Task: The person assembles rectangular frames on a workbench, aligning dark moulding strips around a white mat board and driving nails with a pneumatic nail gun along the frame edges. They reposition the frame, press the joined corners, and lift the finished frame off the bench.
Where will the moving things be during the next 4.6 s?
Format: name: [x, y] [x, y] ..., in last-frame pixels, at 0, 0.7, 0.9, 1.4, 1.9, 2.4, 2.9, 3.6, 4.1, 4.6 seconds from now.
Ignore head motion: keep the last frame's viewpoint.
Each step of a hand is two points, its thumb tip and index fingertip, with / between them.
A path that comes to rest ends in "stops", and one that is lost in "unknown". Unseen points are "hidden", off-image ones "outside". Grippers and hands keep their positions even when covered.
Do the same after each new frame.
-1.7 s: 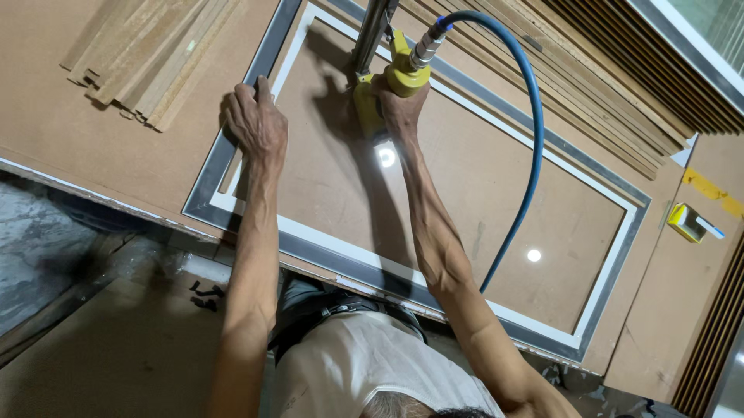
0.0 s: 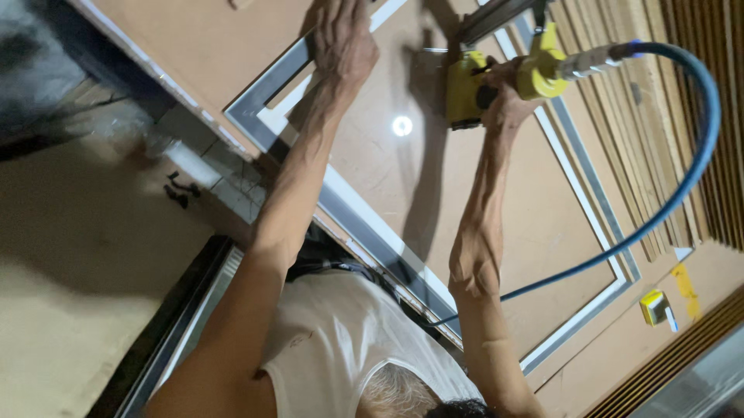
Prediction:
yellow pneumatic nail gun: [500, 67] [494, 22] [493, 21] [497, 17] [460, 45] [450, 46] [428, 73] [381, 92] [424, 146] [543, 354]
right hand: [499, 60]/[513, 49] [492, 37]/[495, 25] [493, 30]/[496, 22] [500, 24]/[499, 21] [466, 69]/[466, 65] [452, 77]/[453, 71] [430, 104]/[433, 98] [391, 125]/[392, 120] [427, 178]/[432, 173] [554, 374]/[549, 373]

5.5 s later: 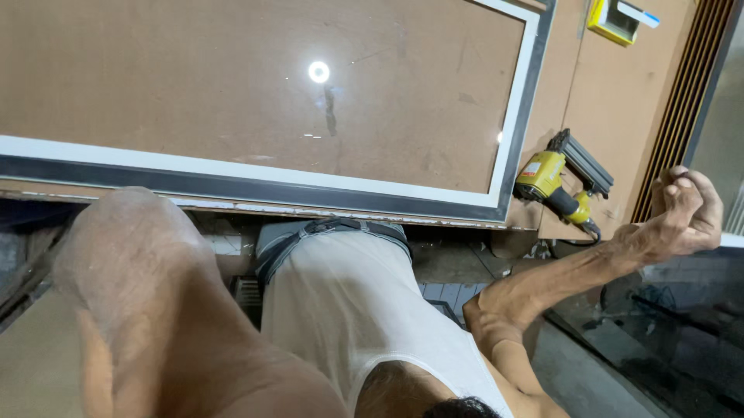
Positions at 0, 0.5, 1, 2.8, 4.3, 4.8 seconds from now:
dark rectangular frame with white border and glass: [244, 81] [244, 81] [235, 57] outside [268, 65] [287, 72]
right hand: [693, 194]/[695, 184] [676, 132]/[672, 123] outside [354, 166]/[352, 177] [510, 43]/[529, 34] [567, 198]/[562, 200]

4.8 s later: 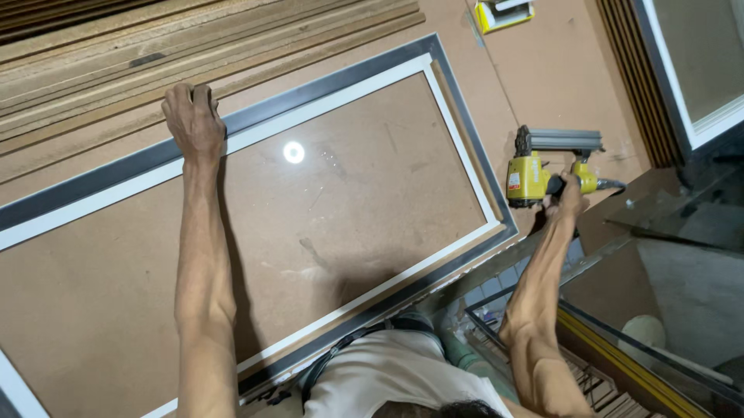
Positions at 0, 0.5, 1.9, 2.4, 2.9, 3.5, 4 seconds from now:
yellow pneumatic nail gun: [551, 170] [555, 158] [547, 147] [550, 147] [560, 151] [543, 149] [541, 144]
dark rectangular frame with white border and glass: [262, 238] [262, 238] [262, 238] [262, 238] [262, 238] [262, 238] [283, 230]
long thin wooden strip: [198, 102] [193, 104] [202, 148] [172, 115] [224, 109] stops
left hand: [211, 100]/[209, 95] [198, 116]/[204, 107] [255, 132]/[246, 115] [222, 89]/[220, 85] [266, 137]/[244, 117] [272, 148]/[246, 120] [285, 140]/[247, 112]
right hand: [563, 168]/[560, 172] [570, 150]/[577, 150] [561, 143]/[568, 144] [564, 143]/[571, 143] [580, 144]/[582, 147] [515, 156]/[517, 145] [392, 90]/[414, 52]

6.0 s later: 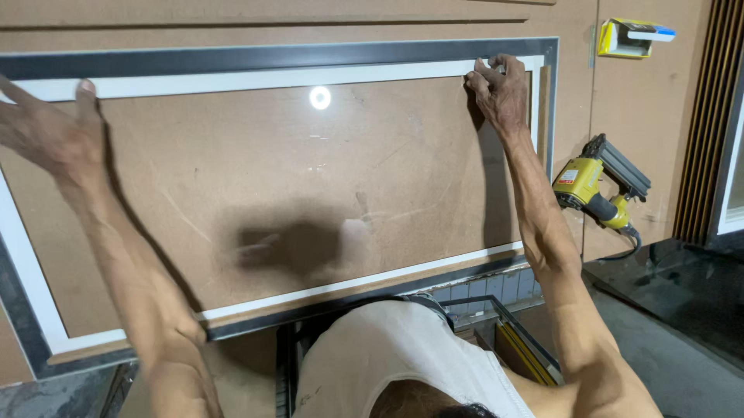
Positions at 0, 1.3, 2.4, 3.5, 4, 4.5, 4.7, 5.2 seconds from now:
dark rectangular frame with white border and glass: [291, 192] [315, 187] [298, 197] [292, 193] [300, 205] [290, 199] [288, 203] [298, 196]
long thin wooden strip: [244, 17] [244, 17] [244, 17] [244, 17] [244, 17] [244, 17] [244, 17] [233, 35]
right hand: [468, 76]/[474, 65] [422, 91]/[467, 66] [356, 97]/[362, 67] [266, 131]/[273, 86] [403, 101]/[430, 70] [487, 80]/[522, 59] [501, 81]/[526, 62] [524, 91]/[538, 79]

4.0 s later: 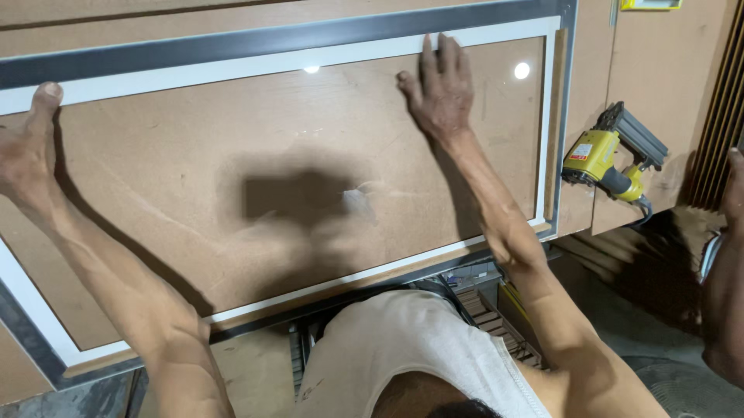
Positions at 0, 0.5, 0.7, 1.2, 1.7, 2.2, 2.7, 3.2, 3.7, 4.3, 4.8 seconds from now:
yellow pneumatic nail gun: [613, 157] [613, 157] [613, 157] [613, 157] [613, 157] [612, 159] [610, 156] [623, 152] [669, 153] [467, 113] [362, 94]
long thin wooden strip: [151, 8] [151, 8] [151, 8] [201, 7] [216, 2] [267, 64] [266, 47] [263, 48] [267, 46] [282, 50] [279, 56]
right hand: [400, 74]/[430, 36] [494, 43]/[534, 16] [509, 43]/[538, 19] [535, 55]/[551, 39] [610, 195]/[603, 196] [618, 180]/[601, 175] [625, 170]/[615, 167] [639, 159]/[633, 160] [673, 164]/[684, 164] [482, 124]/[490, 120] [393, 107]/[397, 97]

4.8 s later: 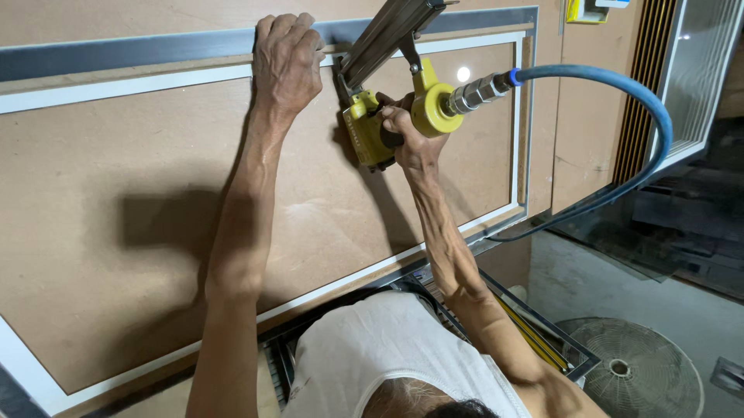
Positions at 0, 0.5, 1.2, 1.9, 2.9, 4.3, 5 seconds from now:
yellow pneumatic nail gun: [395, 99] [379, 97] [378, 95] [488, 159] [576, 69] [506, 74] [513, 107]
long thin wooden strip: [262, 60] [257, 60] [255, 61] [267, 54] [368, 53] [317, 58] [270, 48]
left hand: [316, 53]/[314, 50] [313, 50]/[314, 46] [311, 50]/[309, 48] [323, 63]/[314, 40] [443, 46]/[445, 39] [396, 46]/[398, 42] [389, 34]/[390, 35]
right hand: [397, 111]/[400, 101] [392, 109]/[397, 97] [388, 114]/[392, 105] [476, 176]/[480, 178] [540, 89]/[543, 90] [480, 99]/[483, 100] [489, 127]/[495, 121]

